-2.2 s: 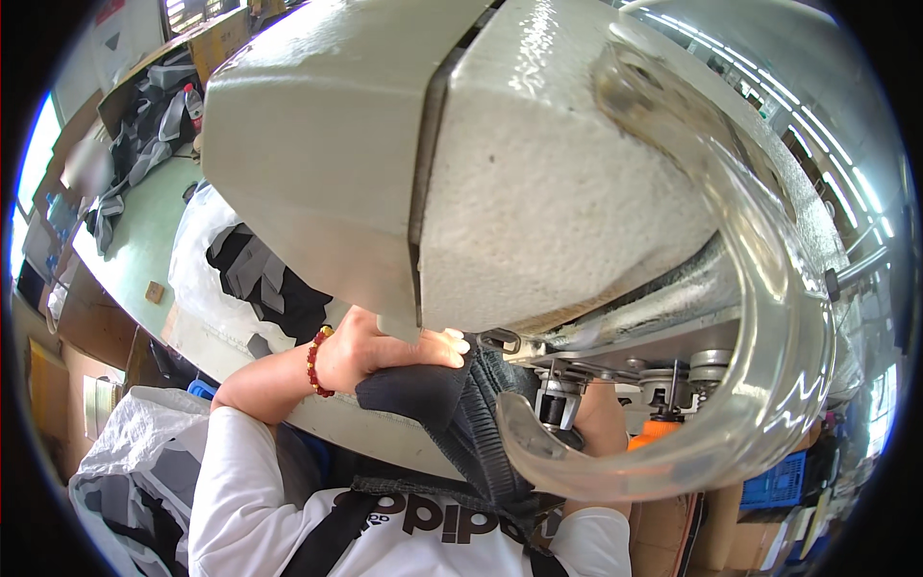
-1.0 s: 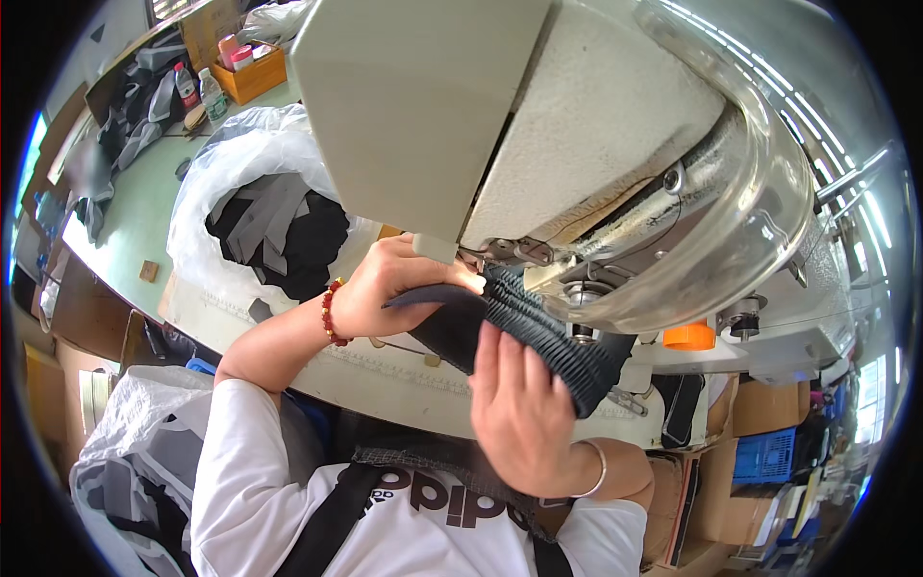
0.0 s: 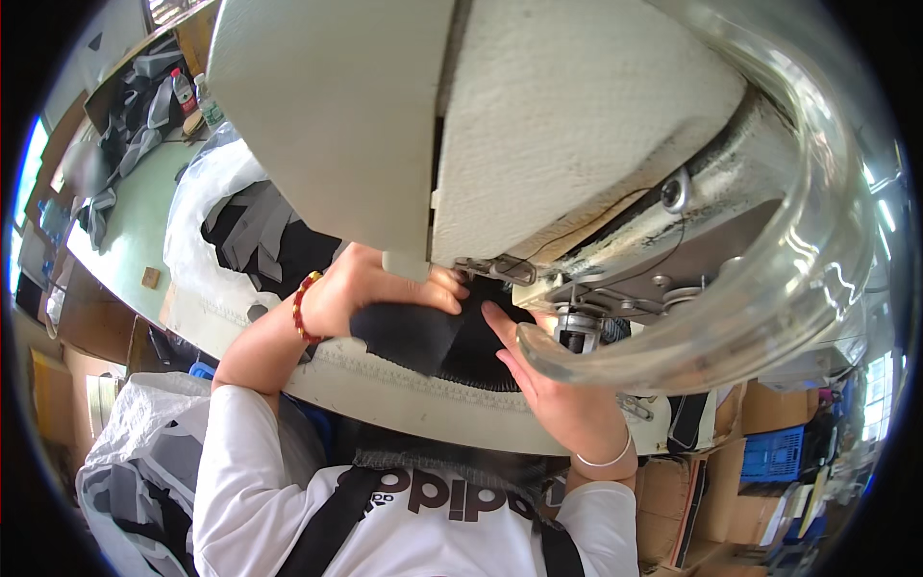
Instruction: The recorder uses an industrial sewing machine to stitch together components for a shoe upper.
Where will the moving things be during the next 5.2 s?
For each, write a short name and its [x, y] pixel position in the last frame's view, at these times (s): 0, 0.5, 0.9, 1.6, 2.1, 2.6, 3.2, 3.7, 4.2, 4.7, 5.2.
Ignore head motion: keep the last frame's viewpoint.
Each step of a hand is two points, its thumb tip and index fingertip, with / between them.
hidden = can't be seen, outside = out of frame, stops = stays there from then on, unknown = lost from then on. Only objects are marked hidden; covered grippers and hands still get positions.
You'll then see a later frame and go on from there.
black and grey shoe upper with ribbed cuff: [454, 339] [461, 343] [465, 335] [463, 333] [469, 332] [472, 335] [460, 328] [467, 326] [460, 325] [455, 337] [464, 321]
left hand: [419, 316]/[446, 304] [427, 319]/[446, 308] [431, 311]/[454, 301] [435, 312]/[457, 294] [428, 293]/[447, 280] [417, 320]/[440, 297] [415, 331]/[438, 299] [420, 328]/[444, 298] [415, 314]/[445, 290] [415, 353]/[442, 307] [403, 320]/[448, 292]
right hand: [503, 364]/[492, 318] [561, 335]/[533, 309] [542, 334]/[533, 296] [508, 365]/[519, 315] [512, 356]/[521, 356] [524, 343]/[530, 346] [516, 333]/[522, 345] [531, 326]/[529, 319] [497, 355]/[493, 352] [502, 354]/[498, 343] [501, 336]/[492, 315]

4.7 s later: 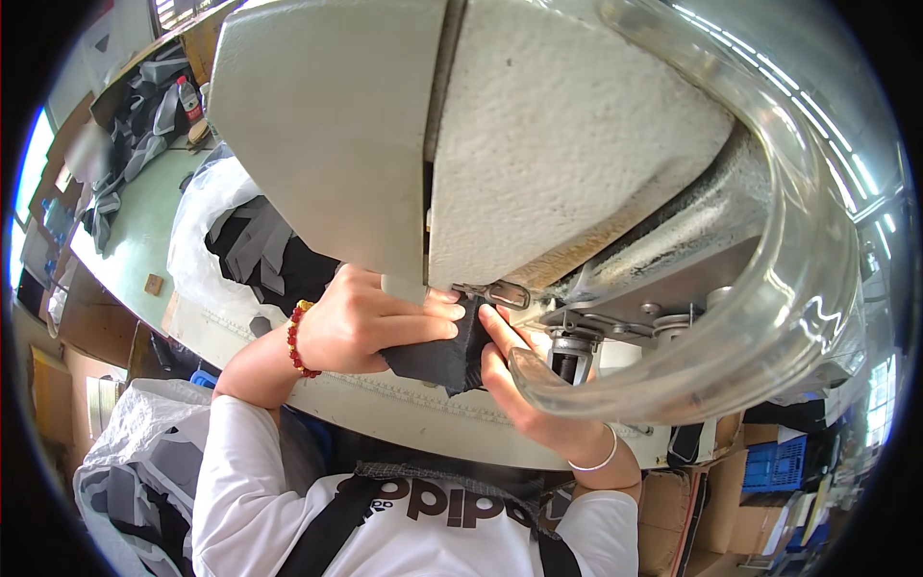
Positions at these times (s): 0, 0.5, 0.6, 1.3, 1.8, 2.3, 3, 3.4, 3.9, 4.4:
black and grey shoe upper with ribbed cuff: [454, 353] [464, 338] [465, 337] [478, 324] [473, 325] [463, 325] [477, 323] [471, 309] [483, 318] [472, 321]
left hand: [414, 368]/[441, 324] [403, 336]/[448, 309] [409, 332]/[449, 309] [414, 324]/[442, 308] [421, 342]/[433, 335] [424, 321]/[436, 315] [428, 328]/[439, 319] [441, 308]/[449, 294] [433, 334]/[447, 328] [434, 323]/[440, 311]
right hand: [501, 370]/[497, 360] [501, 352]/[491, 332] [508, 350]/[497, 329] [520, 332]/[505, 324] [511, 338]/[494, 331] [496, 333]/[485, 320] [509, 334]/[499, 300] [500, 313]/[492, 296] [500, 338]/[497, 334] [503, 345]/[495, 348]

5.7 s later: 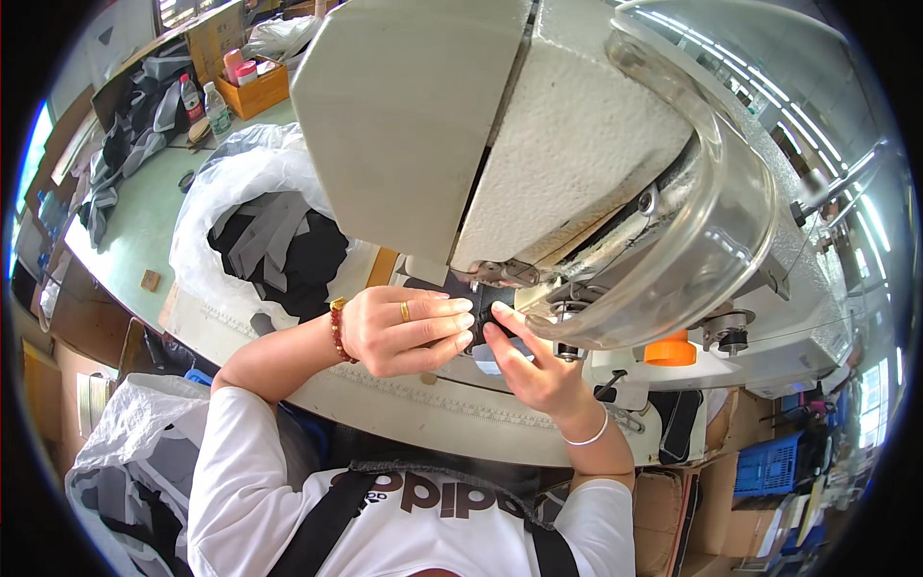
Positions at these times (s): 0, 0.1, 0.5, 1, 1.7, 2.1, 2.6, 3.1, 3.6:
black and grey shoe upper with ribbed cuff: [486, 317] [488, 317] [483, 312] [479, 314] [485, 347] stops
left hand: [451, 340]/[456, 334] [452, 341]/[455, 334] [454, 341]/[456, 338] [446, 339]/[445, 334] [453, 319]/[466, 314] [445, 316]/[464, 308] [438, 325]/[460, 315] [445, 314]/[464, 302] [443, 310]/[461, 300]
right hand: [502, 342]/[491, 335] [504, 342]/[492, 335] [499, 347]/[491, 337] [494, 344]/[485, 329] [519, 323]/[494, 302] [518, 324]/[490, 305] [513, 329]/[492, 303] [512, 329]/[503, 302] [512, 323]/[500, 296]

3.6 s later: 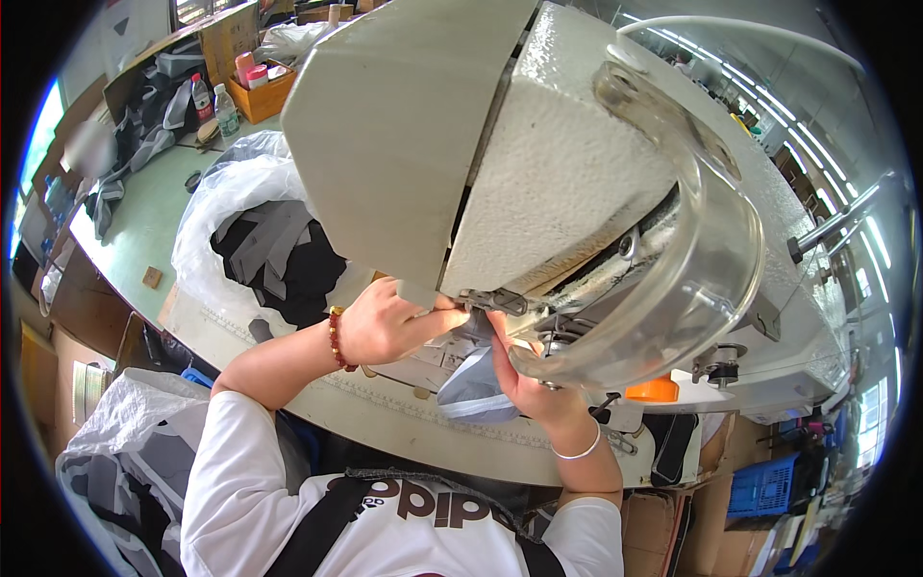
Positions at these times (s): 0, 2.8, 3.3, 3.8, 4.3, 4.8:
black and grey shoe upper with ribbed cuff: [476, 371] [615, 559] [576, 538] [576, 538] hidden hidden
right hand: [508, 342]/[496, 315] [635, 560]/[641, 554] [531, 480]/[537, 489] [541, 482]/[551, 487] outside outside

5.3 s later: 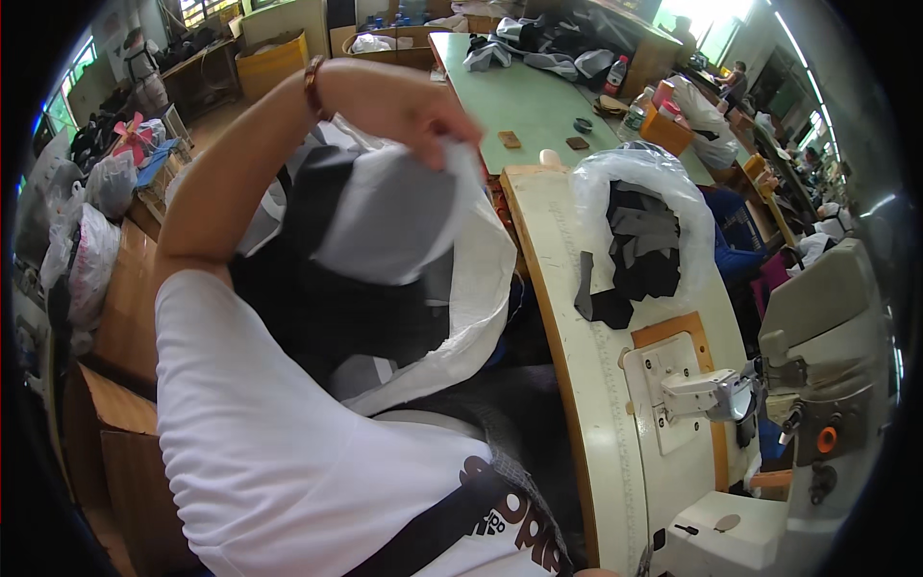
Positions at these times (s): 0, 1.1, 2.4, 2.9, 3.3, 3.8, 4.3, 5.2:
black and grey shoe upper with white edging: [368, 238] [680, 535] [633, 507] [695, 462] [696, 446] [701, 447] [699, 436] [678, 425]
left hand: [429, 184]/[444, 168] [680, 501]/[717, 470] [604, 476]/[616, 486] [684, 431]/[691, 428] [691, 419]/[701, 417] [695, 415]/[696, 418] [694, 405]/[688, 419] [563, 283]/[572, 286]
right hand: outside [630, 556]/[663, 563] [664, 537]/[654, 500] [719, 495]/[745, 478] [701, 457]/[715, 449] [720, 428]/[719, 423] [721, 430]/[730, 398] [721, 431]/[728, 399]

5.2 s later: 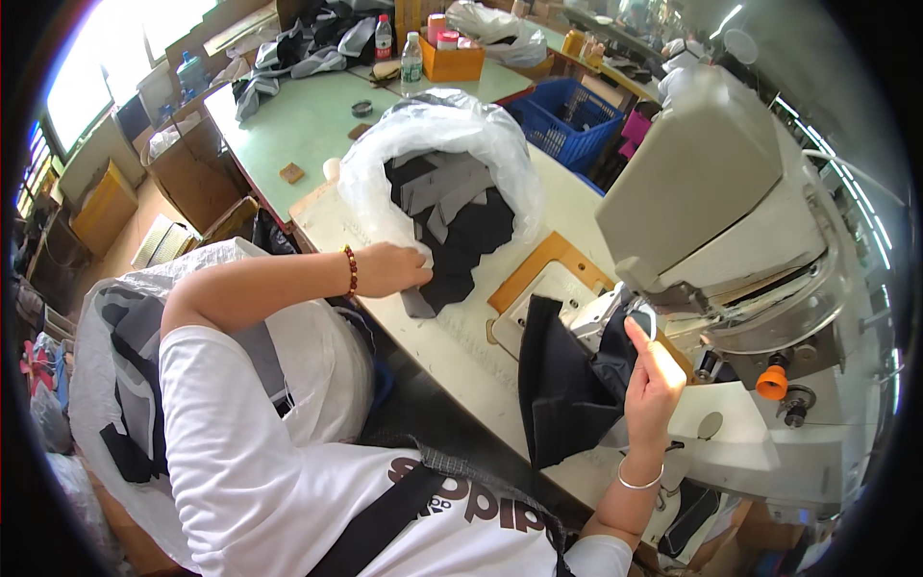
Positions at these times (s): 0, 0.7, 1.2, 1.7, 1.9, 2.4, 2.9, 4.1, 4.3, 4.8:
black and grey shoe upper with white edging: [580, 382] [581, 382] [583, 412] [574, 421] [570, 428] [562, 427] [569, 427] [576, 415] [581, 411] [580, 408]
black and grey fabric trim piece: [437, 290] [498, 375] [551, 388] [575, 378] [581, 375] [576, 378] [570, 381] [561, 369] stops
left hand: [400, 287]/[411, 284] [509, 304]/[517, 307] [597, 349]/[592, 348] [592, 340]/[599, 344] [585, 344]/[599, 343] [583, 345]/[590, 342] [582, 342]/[589, 341] [579, 340]/[591, 334] [580, 336]/[599, 330] [583, 339]/[605, 332]
right hand: [643, 353]/[630, 321] [635, 348]/[625, 319] [623, 354]/[619, 331] [607, 375]/[611, 349] [599, 380]/[609, 350] [595, 385]/[601, 352] [622, 384]/[616, 351] [623, 371]/[622, 340] [627, 360]/[626, 329] [627, 360]/[626, 330]

